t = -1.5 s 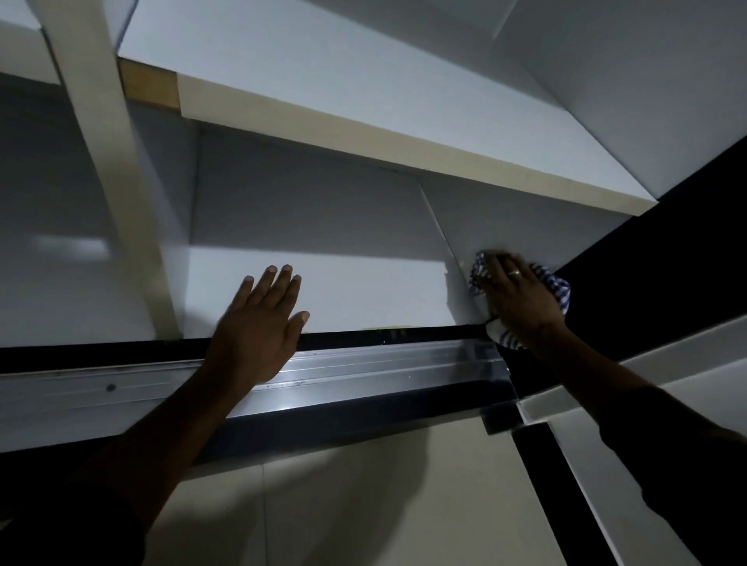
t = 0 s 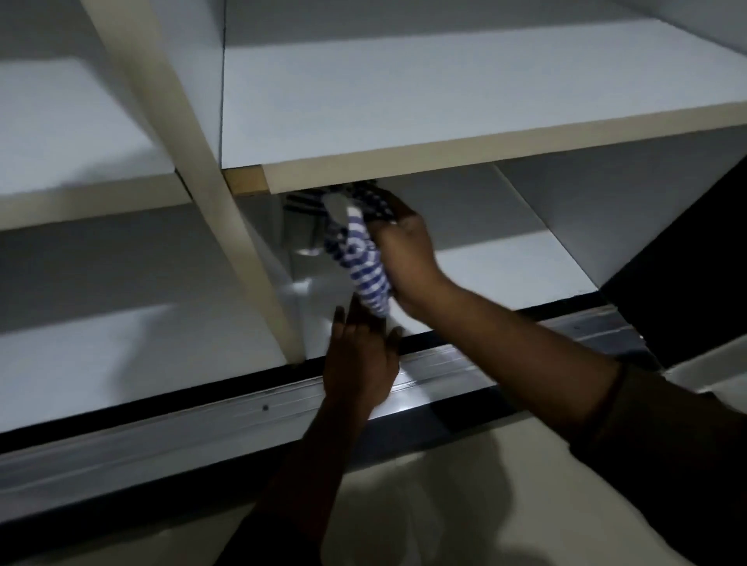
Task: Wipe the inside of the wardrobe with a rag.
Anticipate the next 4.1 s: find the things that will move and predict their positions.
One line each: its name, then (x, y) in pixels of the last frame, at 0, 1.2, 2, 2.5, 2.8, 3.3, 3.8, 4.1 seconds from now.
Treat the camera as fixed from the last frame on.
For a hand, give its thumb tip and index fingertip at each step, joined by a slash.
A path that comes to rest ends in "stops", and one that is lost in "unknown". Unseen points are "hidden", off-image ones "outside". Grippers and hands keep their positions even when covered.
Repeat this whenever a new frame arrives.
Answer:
blue and white checkered rag: (354, 239) hidden hidden (366, 224) (503, 217) (395, 261) (414, 288) (529, 272)

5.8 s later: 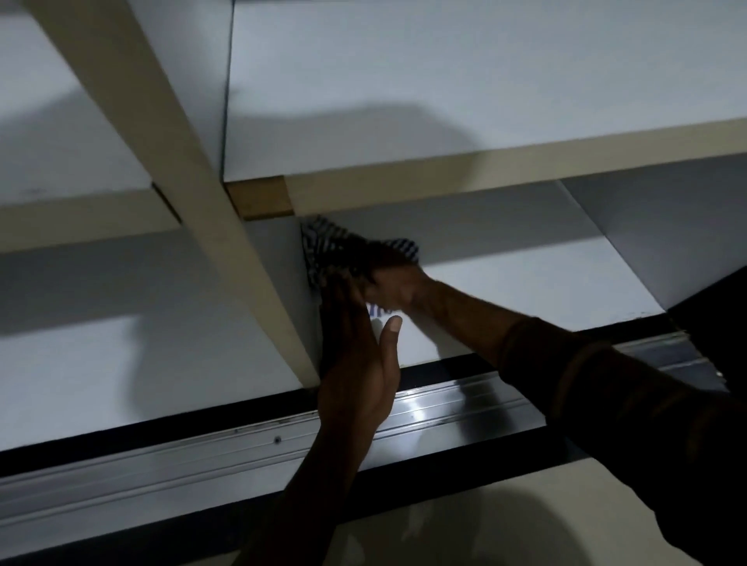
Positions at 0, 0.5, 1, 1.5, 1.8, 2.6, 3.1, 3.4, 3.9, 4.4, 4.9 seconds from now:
blue and white checkered rag: (350, 257) (380, 374) hidden hidden hidden hidden hidden hidden hidden hidden hidden
left hand: (387, 318)/(340, 279) (391, 364)/(373, 316) unknown
right hand: (353, 278)/(357, 287) (394, 369)/(371, 372) unknown

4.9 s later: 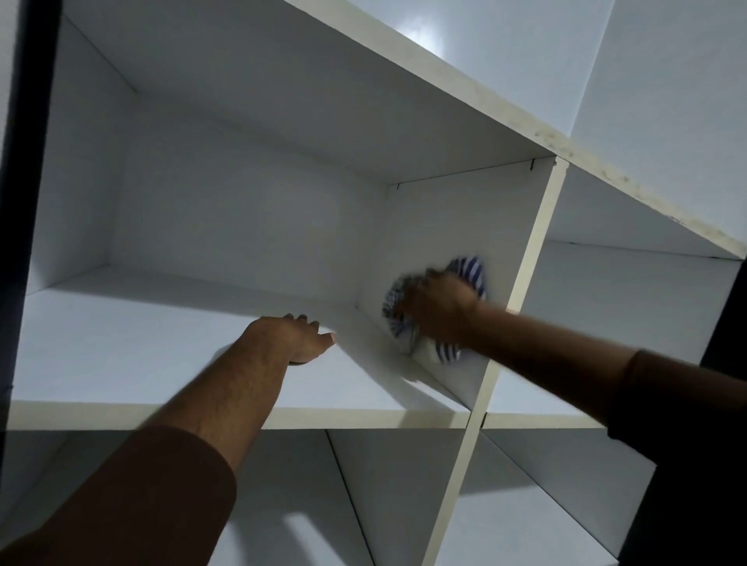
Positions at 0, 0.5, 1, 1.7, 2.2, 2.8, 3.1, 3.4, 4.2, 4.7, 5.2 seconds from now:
blue and white checkered rag: (437, 306) (422, 299) (428, 237) (394, 315) (382, 302) (376, 304) (377, 228) (370, 218) (331, 278) (306, 216) (304, 198)
left hand: (332, 332)/(313, 316) (331, 332)/(313, 315) (327, 331)/(313, 316) (286, 322)/(258, 298) (282, 322)/(253, 303) (285, 322)/(251, 304) (283, 322)/(253, 305) (284, 320)/(257, 301) stops
right hand: (413, 306)/(400, 290) (400, 308)/(389, 284) (407, 255)/(400, 222) (373, 311)/(375, 299) (361, 308)/(365, 296) (356, 313)/(354, 297) (376, 230)/(362, 197) (369, 207)/(367, 190) (324, 266)/(318, 239) (304, 226)/(297, 195) (296, 200)/(290, 173)

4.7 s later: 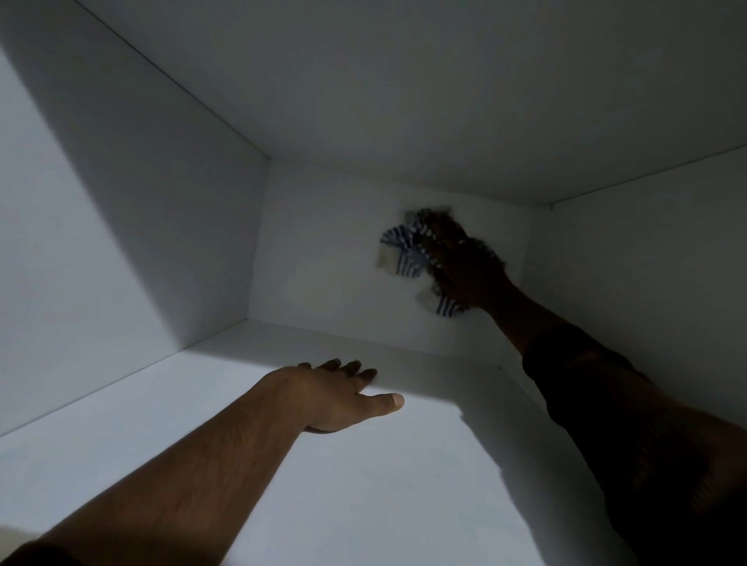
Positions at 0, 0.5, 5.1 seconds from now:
blue and white checkered rag: (430, 257) (426, 237) (87, 351)
left hand: (399, 397)/(375, 366) (398, 398)/(375, 366) (147, 475)/(155, 499)
right hand: (428, 269)/(418, 234) (417, 240)/(410, 211) (104, 351)/(116, 371)

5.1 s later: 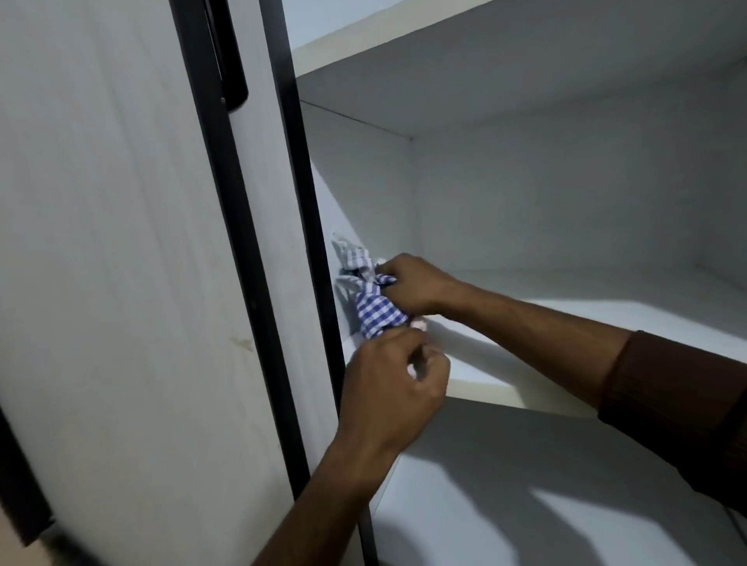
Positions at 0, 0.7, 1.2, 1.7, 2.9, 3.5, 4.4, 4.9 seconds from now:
blue and white checkered rag: (369, 294) (422, 337) (418, 295) (431, 281) (582, 289) (520, 284) (590, 327) (520, 350)
left hand: (428, 341)/(433, 354) (384, 300)/(386, 256) (415, 313)/(410, 319) (400, 323)/(404, 326) (465, 290)/(448, 292) (460, 290)/(449, 296) (461, 315)/(449, 305) (441, 319)/(443, 335)
right hand: (375, 294)/(386, 302) (391, 310)/(395, 319) (418, 285)/(423, 292) (428, 274)/(437, 270) (586, 277)/(584, 276) (515, 278)/(508, 265) (608, 328)/(592, 305) (537, 347)/(521, 325)

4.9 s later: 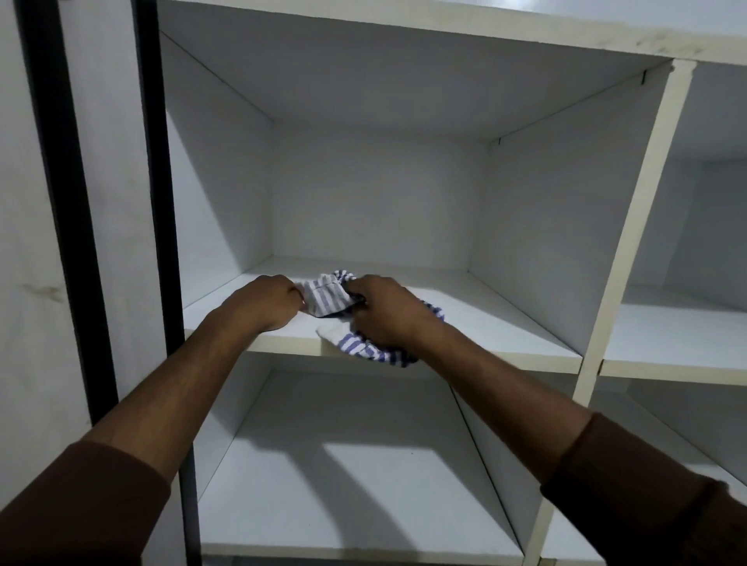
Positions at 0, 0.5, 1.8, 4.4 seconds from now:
blue and white checkered rag: (356, 317) (369, 293) (281, 346) (466, 384)
left hand: (290, 293)/(290, 309) (286, 293)/(284, 312) (291, 355)/(272, 305) (416, 443)/(406, 418)
right hand: (368, 314)/(358, 298) (362, 286)/(358, 267) (258, 329)/(238, 323) (442, 382)/(442, 364)

